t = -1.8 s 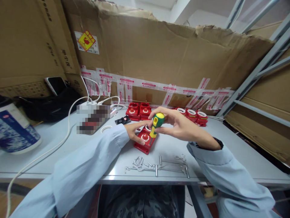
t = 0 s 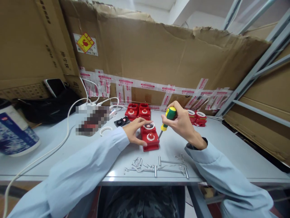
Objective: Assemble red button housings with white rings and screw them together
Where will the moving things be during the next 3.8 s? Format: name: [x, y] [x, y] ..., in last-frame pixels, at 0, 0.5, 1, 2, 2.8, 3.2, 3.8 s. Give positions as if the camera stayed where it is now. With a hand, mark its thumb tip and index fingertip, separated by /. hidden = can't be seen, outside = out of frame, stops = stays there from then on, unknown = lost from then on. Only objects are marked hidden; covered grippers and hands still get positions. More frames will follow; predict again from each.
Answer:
green and yellow screwdriver: [167, 121] [159, 133] [154, 135] [166, 124] [164, 127] [165, 135] [152, 123]
right hand: [163, 116]/[169, 112] [154, 129]/[160, 123] [149, 132]/[155, 127] [162, 119]/[170, 116] [158, 125]/[166, 121] [157, 135]/[164, 131] [141, 118]/[153, 118]

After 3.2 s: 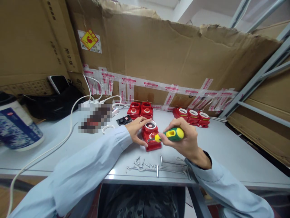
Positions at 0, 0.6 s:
green and yellow screwdriver: [169, 136] [156, 122]
right hand: [161, 135]/[168, 131] [145, 117]/[157, 118]

